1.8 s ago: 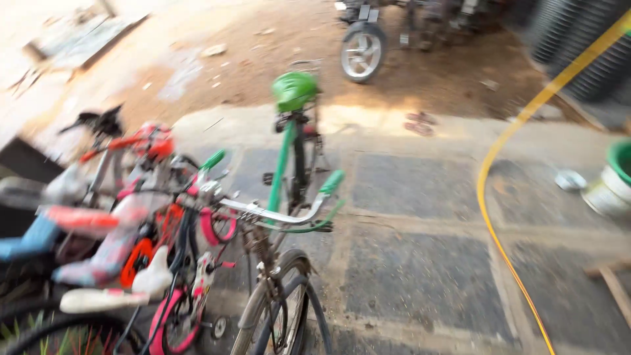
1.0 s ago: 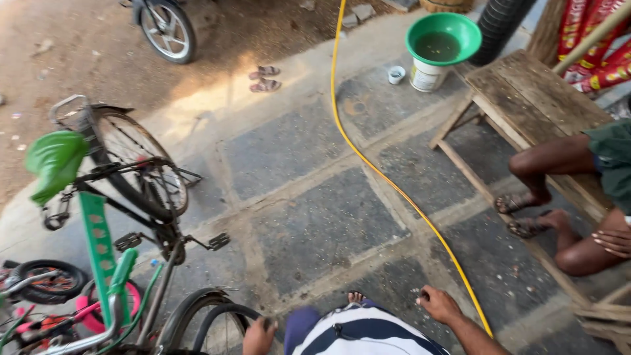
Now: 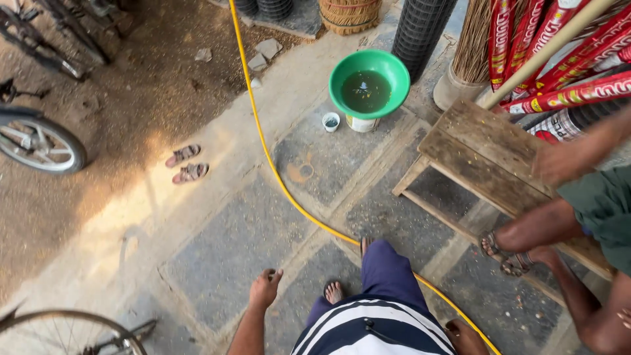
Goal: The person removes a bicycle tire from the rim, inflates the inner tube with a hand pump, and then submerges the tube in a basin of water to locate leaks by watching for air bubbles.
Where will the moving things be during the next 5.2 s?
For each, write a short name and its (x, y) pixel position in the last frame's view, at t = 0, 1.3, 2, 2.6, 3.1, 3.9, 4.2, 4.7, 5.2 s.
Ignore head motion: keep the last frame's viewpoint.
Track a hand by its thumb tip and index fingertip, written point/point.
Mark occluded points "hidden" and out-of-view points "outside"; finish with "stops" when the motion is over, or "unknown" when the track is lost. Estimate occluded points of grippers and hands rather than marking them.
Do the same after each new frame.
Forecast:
green plastic basin: (369, 85) (369, 85) (366, 87) (335, 79) (323, 77) (316, 87) stops
large white bucket: (362, 121) hidden hidden (375, 113) (375, 117) (361, 98) (354, 93) (348, 91) (348, 91)
left hand: (283, 270)/(275, 270) (325, 88)/(318, 89) (326, 97)/(328, 98) (304, 97)/(304, 95) (304, 104)/(302, 103) (306, 111)/(302, 110) stops
right hand: (440, 324)/(444, 320) (394, 102)/(405, 107) (405, 83)/(409, 83) (391, 117)/(401, 118) (395, 131)/(398, 127) (386, 104)/(391, 97) (377, 95)/(383, 88) (368, 87)/(378, 82) (365, 85)/(376, 83)

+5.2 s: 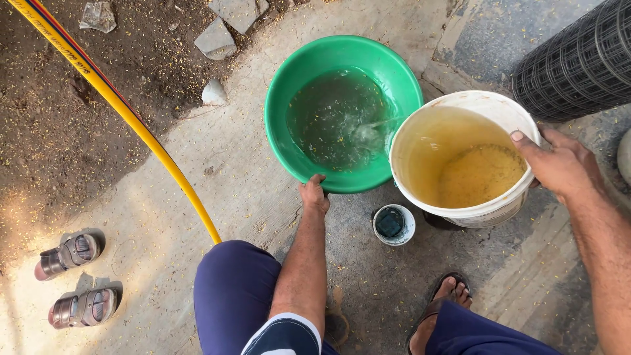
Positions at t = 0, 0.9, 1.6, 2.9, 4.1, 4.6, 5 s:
green plastic basin: (342, 114) (339, 113) (333, 115) (339, 112) (322, 247) hidden hidden
large white bucket: (465, 159) (454, 158) (507, 181) (527, 199) (527, 199) hidden hidden
right hand: (515, 138)/(538, 129) (493, 141)/(528, 128) (565, 187)/(574, 167) (389, 114)/(397, 113) outside unknown

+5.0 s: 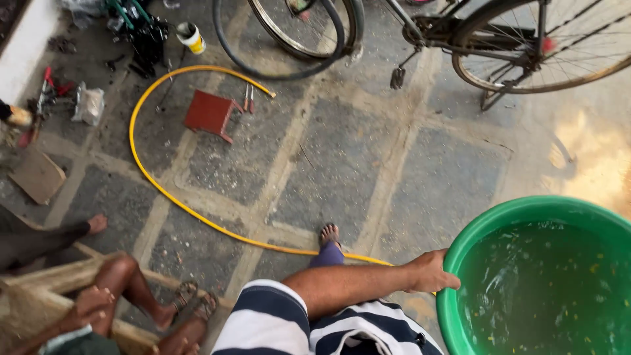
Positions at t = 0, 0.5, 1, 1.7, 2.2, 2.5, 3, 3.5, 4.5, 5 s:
green plastic basin: (544, 286) (431, 136) (344, 77) (313, 88) (306, 108) (303, 112) (303, 107) (304, 115) (304, 108) (294, 93)
gray bicycle inner tube: (281, 76) (281, 76) (281, 76) (281, 76) (281, 76) (281, 76) (281, 76) (237, 66) (238, 51) (261, 66)
left hand: (455, 283)/(459, 265) (354, 145)/(357, 132) (285, 91)/(285, 82) (258, 73)/(264, 70) (274, 91)/(277, 87) (278, 94)/(280, 91) (276, 75)/(266, 69) (258, 86)/(267, 77) (228, 49)/(231, 40) (239, 45)/(240, 40)

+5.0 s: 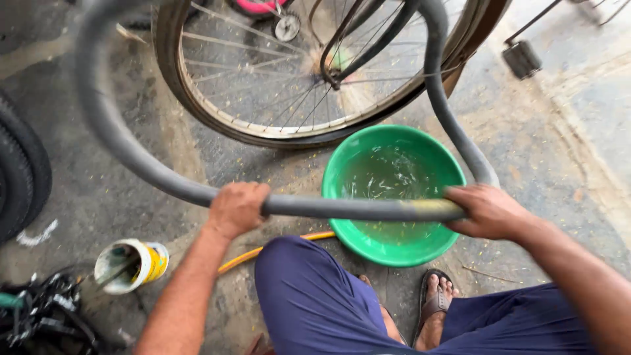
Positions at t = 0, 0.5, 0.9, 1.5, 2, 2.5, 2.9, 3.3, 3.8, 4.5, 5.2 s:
gray bicycle inner tube: (340, 208) (421, 217) (419, 194) (395, 195) (390, 197) (391, 197) (390, 200) (389, 196) (389, 198) (402, 203) (392, 198)
left hand: (271, 207)/(268, 198) (361, 209)/(367, 194) (362, 187)/(367, 151) (357, 177)/(346, 163) (352, 170)/(346, 169) (353, 172)/(347, 169) (352, 172)/(346, 170) (353, 173)/(346, 169) (352, 175)/(344, 169) (374, 202)/(396, 200) (361, 186)/(361, 181)
right hand: (443, 229)/(440, 206) (497, 251)/(487, 216) (465, 228)/(449, 205) (438, 235)/(425, 214) (424, 224)/(409, 212) (421, 225)/(410, 217) (421, 224)/(410, 215) (420, 224)/(408, 213) (420, 225)/(409, 212) (432, 231)/(411, 212) (419, 223)/(411, 213)

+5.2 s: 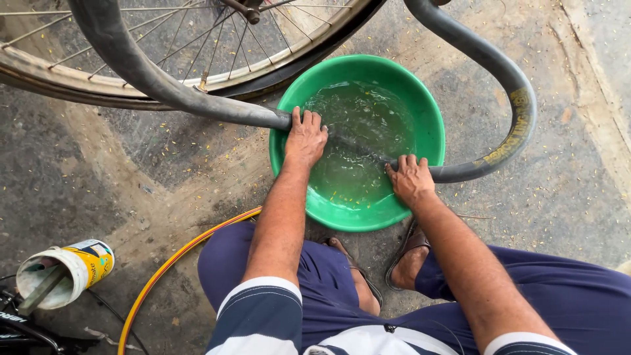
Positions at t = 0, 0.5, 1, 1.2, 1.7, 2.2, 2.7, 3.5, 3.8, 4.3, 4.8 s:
gray bicycle inner tube: (357, 148) (357, 149) (358, 149) (356, 148) (325, 142) (352, 143) (351, 145) (353, 145) (354, 145) (325, 158) (339, 160)
left hand: (321, 132)/(321, 124) (321, 133)/(323, 124) (320, 134)/(324, 130) (319, 131)/(323, 125) (351, 158)/(379, 150) (315, 134)/(318, 129) (320, 133)/(317, 123) (315, 138)/(318, 126) (314, 134)/(321, 127) (263, 131)/(270, 125) (290, 158)/(311, 152)
right hand: (390, 171)/(382, 158) (389, 175)/(382, 158) (390, 176)/(383, 158) (392, 176)/(381, 158) (408, 188)/(387, 163) (412, 173)/(393, 156) (393, 171)/(386, 158) (394, 172)/(385, 154) (395, 173)/(384, 156) (417, 174)/(388, 158) (416, 165)/(393, 155)

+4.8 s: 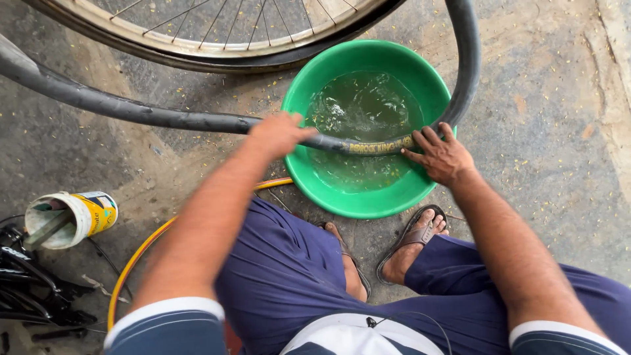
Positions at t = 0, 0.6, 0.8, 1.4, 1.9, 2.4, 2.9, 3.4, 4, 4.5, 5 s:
gray bicycle inner tube: (345, 146) (352, 143) (353, 143) (356, 146) (352, 146) (348, 143) (351, 140) (350, 139) (351, 137) (351, 138) (341, 118)
left hand: (296, 136)/(318, 134) (320, 145)/(316, 134) (318, 146)/(315, 135) (325, 151)/(330, 143) (311, 148)/(329, 142) (314, 158)/(326, 149) (328, 156)/(334, 141) (327, 156)/(332, 136) (327, 154)/(324, 135) (327, 153)/(322, 138) (313, 113)/(310, 114)
right hand: (422, 161)/(400, 148) (410, 161)/(401, 148) (410, 162)/(402, 150) (408, 161)/(396, 145) (413, 146)/(394, 125) (397, 104)/(402, 87) (397, 92)/(404, 84) (394, 95)/(402, 82) (393, 96)/(400, 81) (394, 97)/(401, 81) (389, 101)/(392, 78)

